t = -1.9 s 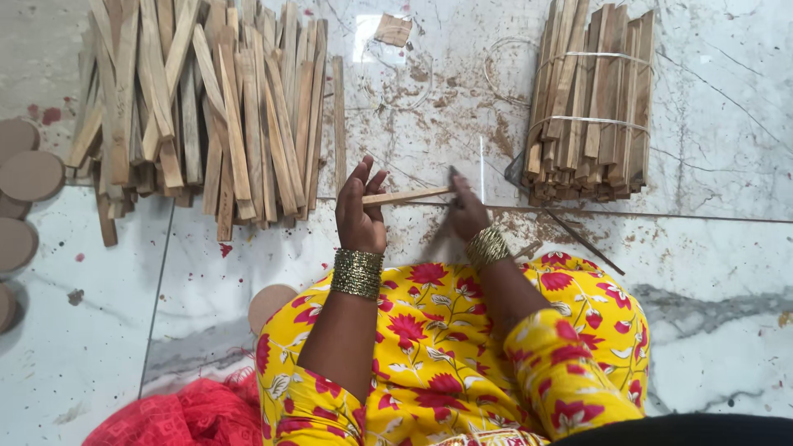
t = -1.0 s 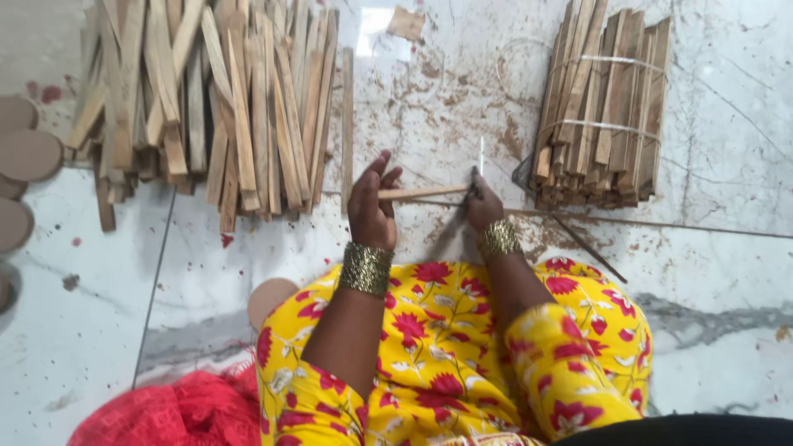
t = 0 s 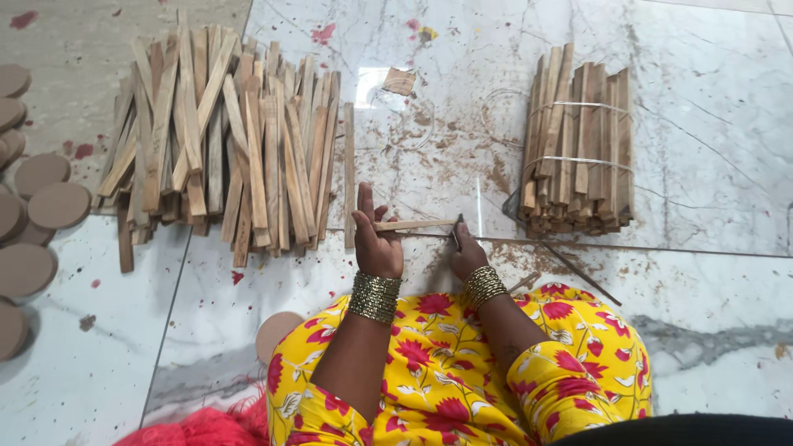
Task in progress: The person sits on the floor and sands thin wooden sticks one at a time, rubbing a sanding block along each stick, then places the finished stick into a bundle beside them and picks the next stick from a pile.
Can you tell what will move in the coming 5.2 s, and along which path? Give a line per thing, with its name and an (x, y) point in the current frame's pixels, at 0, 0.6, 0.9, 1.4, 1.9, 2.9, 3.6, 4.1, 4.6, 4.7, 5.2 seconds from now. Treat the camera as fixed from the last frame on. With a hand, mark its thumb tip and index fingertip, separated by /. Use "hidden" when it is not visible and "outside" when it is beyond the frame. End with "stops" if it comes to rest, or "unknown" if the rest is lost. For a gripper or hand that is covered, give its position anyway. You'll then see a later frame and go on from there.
dark sanding block: (457, 230) (418, 222) (388, 218) (449, 217) (488, 226) (418, 247) (458, 237) (438, 196) (428, 206) (392, 214) (393, 211)
pale thin wooden stick: (415, 224) (407, 227) (434, 233) (413, 228) (420, 228) (411, 224) (420, 220) (436, 205) (410, 205) (407, 205) (407, 220)
left hand: (352, 214)/(364, 188) (398, 221)/(373, 196) (362, 213)/(351, 193) (362, 215)/(359, 191) (365, 213)/(370, 191) (323, 218)/(344, 208) (378, 232)/(359, 206) (398, 218)/(389, 196) (355, 213)/(361, 195) (342, 213)/(361, 196) (342, 216)/(360, 204)
right hand: (448, 242)/(446, 209) (431, 241)/(419, 210) (396, 258)/(384, 220) (453, 235)/(447, 203) (461, 244)/(454, 219) (424, 249)/(439, 211) (458, 256)/(465, 244) (449, 232)/(437, 194) (433, 237)/(421, 203) (417, 245)/(407, 213) (417, 251)/(404, 208)

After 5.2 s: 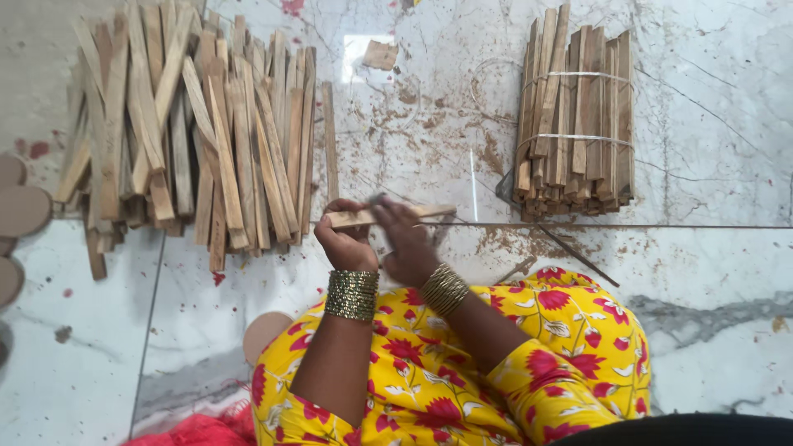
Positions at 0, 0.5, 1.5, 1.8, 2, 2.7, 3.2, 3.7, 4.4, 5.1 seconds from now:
dark sanding block: (378, 204) (408, 199) (442, 199) (354, 211) (418, 191) (442, 195) (438, 195) (399, 192) (455, 195) (444, 195)
left hand: (321, 214)/(340, 200) (318, 203)/(330, 190) (320, 206)/(341, 207) (312, 213)/(323, 219) (323, 215)/(319, 212) (318, 202)/(331, 200) (317, 199)/(319, 187) (329, 199)/(332, 182) (337, 197)/(342, 179) (342, 197)/(352, 177)
right hand: (405, 245)/(389, 200) (419, 234)/(406, 194) (430, 221)/(429, 187) (396, 239)/(374, 213) (420, 209)/(408, 190) (436, 223)/(433, 189) (437, 228)/(430, 186) (426, 227)/(404, 191) (446, 217)/(441, 184) (438, 211)/(435, 183)

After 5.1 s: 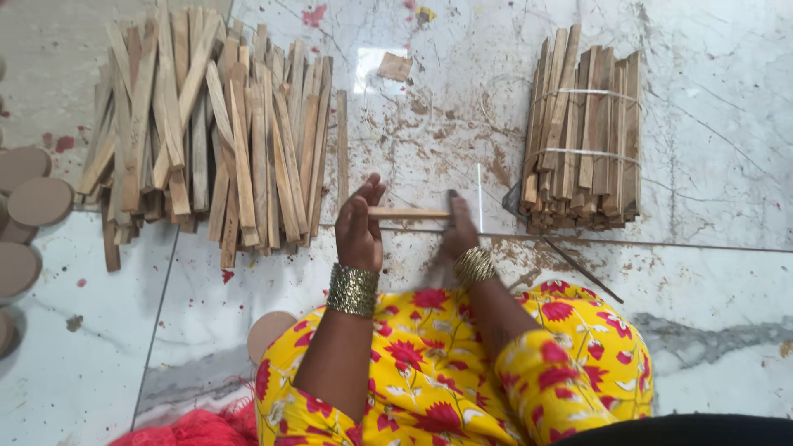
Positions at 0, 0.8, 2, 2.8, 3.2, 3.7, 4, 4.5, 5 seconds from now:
dark sanding block: (452, 203) (392, 204) (379, 201) (409, 197) (374, 202) (385, 204) (445, 200) (443, 215) (294, 199)
pale thin wooden stick: (410, 213) (412, 211) (404, 196) (401, 211) (407, 215) (399, 214) (393, 209) (421, 218) (256, 173)
left hand: (353, 199)/(364, 181) (337, 204)/(351, 202) (343, 205)/(353, 199) (328, 204)/(338, 201) (332, 207)/(342, 197) (321, 207)/(333, 202) (346, 204)/(336, 194) (372, 212)/(373, 204) (202, 245)/(198, 236)
right hand: (445, 219)/(444, 191) (418, 237)/(404, 212) (404, 235)/(393, 208) (428, 219)/(412, 196) (413, 227)/(399, 208) (408, 238)/(398, 208) (437, 218)/(433, 192) (433, 238)/(433, 209) (305, 197)/(291, 196)

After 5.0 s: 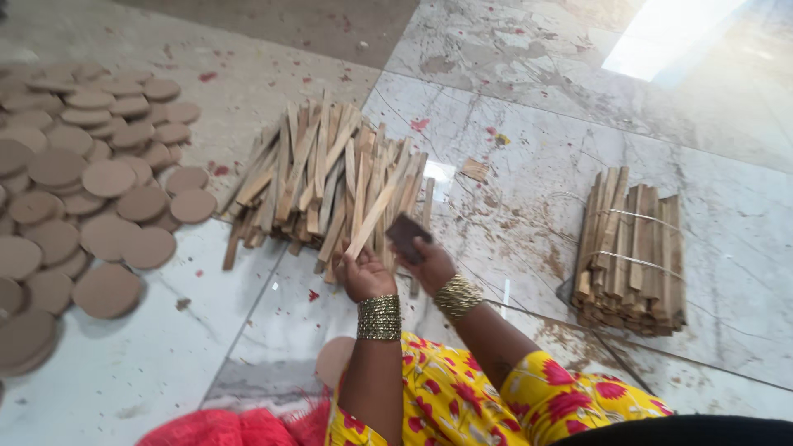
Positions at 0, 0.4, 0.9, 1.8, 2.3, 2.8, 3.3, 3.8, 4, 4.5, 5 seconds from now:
dark sanding block: (408, 237) (384, 232) (551, 299) (634, 285) (631, 284) (632, 284) (631, 287) (557, 293) (518, 271) (540, 303) (476, 267)
pale thin wooden stick: (374, 216) (330, 201) stops
tan thin wooden stick: (612, 219) hidden hidden (611, 219) (612, 216) (606, 238) (558, 318) (478, 287) (474, 299) (480, 295) (476, 282)
left hand: (340, 251)/(334, 246) (332, 229)/(308, 232) (391, 233)/(336, 228) (632, 261)/(604, 264) (626, 262)/(608, 258) (621, 295)/(600, 288) (544, 378)/(538, 379) (450, 270)/(438, 270) (440, 260)/(443, 257) (449, 264)/(447, 240) (440, 252)/(440, 241)
right hand: (418, 235)/(404, 234) (390, 232)/(377, 229) (553, 303)/(547, 294) (643, 290)/(632, 282) (638, 288)/(633, 283) (638, 289)/(629, 286) (639, 286)/(633, 282) (559, 302)/(556, 286) (526, 292)/(518, 267) (531, 313)/(524, 281) (488, 294)/(483, 271)

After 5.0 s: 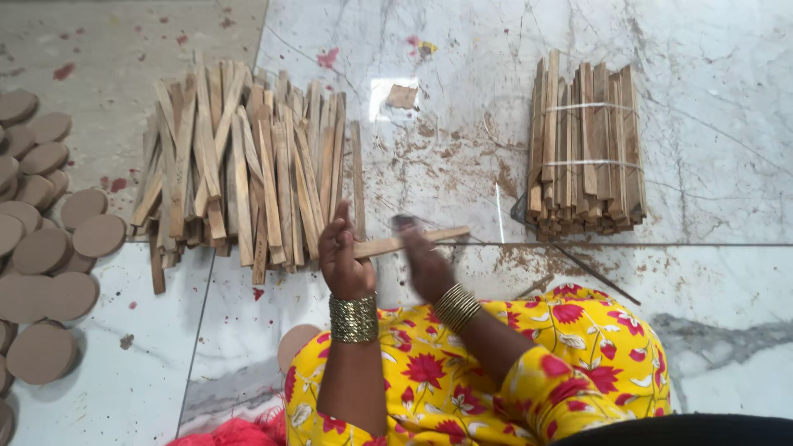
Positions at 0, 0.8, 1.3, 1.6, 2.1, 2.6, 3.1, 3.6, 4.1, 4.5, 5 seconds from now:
dark sanding block: (405, 225) (458, 220) (476, 216) (386, 228) (408, 211) (447, 208) (478, 213) (438, 206) (400, 212) (399, 216) (464, 228)
tan thin wooden stick: (410, 240) (418, 230) (426, 223) (424, 223) (417, 221) (421, 221) (422, 222) (411, 222) (410, 225) (420, 228) (409, 229)
left hand: (345, 233)/(340, 222) (349, 225)/(344, 211) (359, 227)/(346, 216) (349, 230)/(337, 216) (363, 234)/(338, 216) (359, 223)/(345, 212) (361, 224)/(347, 208) (340, 223)/(334, 206) (337, 224)/(331, 207) (338, 220)/(345, 199) (340, 224)/(350, 212)
right hand: (424, 251)/(412, 228) (458, 246)/(448, 217) (472, 237)/(463, 214) (424, 247)/(412, 225) (434, 238)/(417, 216) (451, 231)/(440, 208) (472, 226)/(465, 205) (440, 222)/(437, 213) (428, 233)/(412, 216) (421, 235)/(412, 217) (460, 239)/(458, 221)

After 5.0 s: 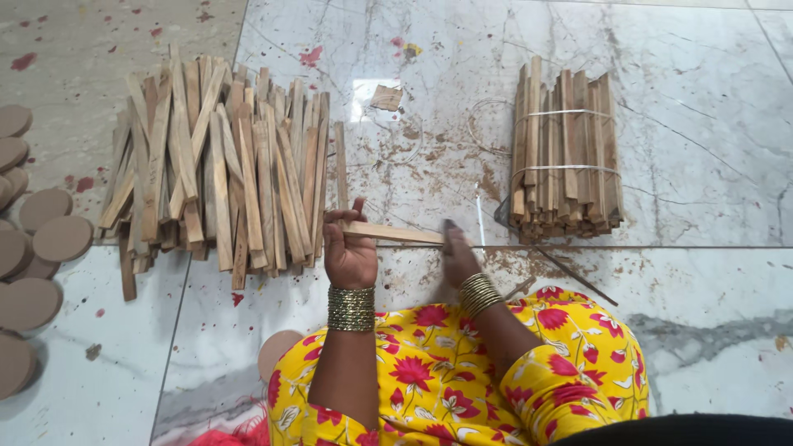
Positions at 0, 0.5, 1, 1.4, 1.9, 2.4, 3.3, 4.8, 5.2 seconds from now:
dark sanding block: (450, 232) (470, 232) (423, 215) (372, 221) (426, 212) (463, 215) (370, 221) (467, 212) (476, 216)
tan thin wooden stick: (396, 233) (403, 238) (404, 232) (418, 233) (408, 228) (405, 223) (410, 224) (440, 218) (373, 237)
left hand: (325, 228)/(336, 215) (330, 234)/(327, 231) (330, 231)/(327, 229) (346, 231)/(353, 222) (330, 229)/(344, 223) (331, 229)/(345, 214) (338, 232)/(335, 222) (324, 232)/(340, 230) (281, 239)/(285, 242)
right hand: (445, 243)/(444, 224) (441, 251)/(445, 222) (430, 233)/(423, 213) (410, 246)/(400, 225) (430, 234)/(422, 212) (449, 231)/(446, 210) (399, 249)/(392, 223) (499, 205)/(486, 197) (490, 220)/(484, 213)

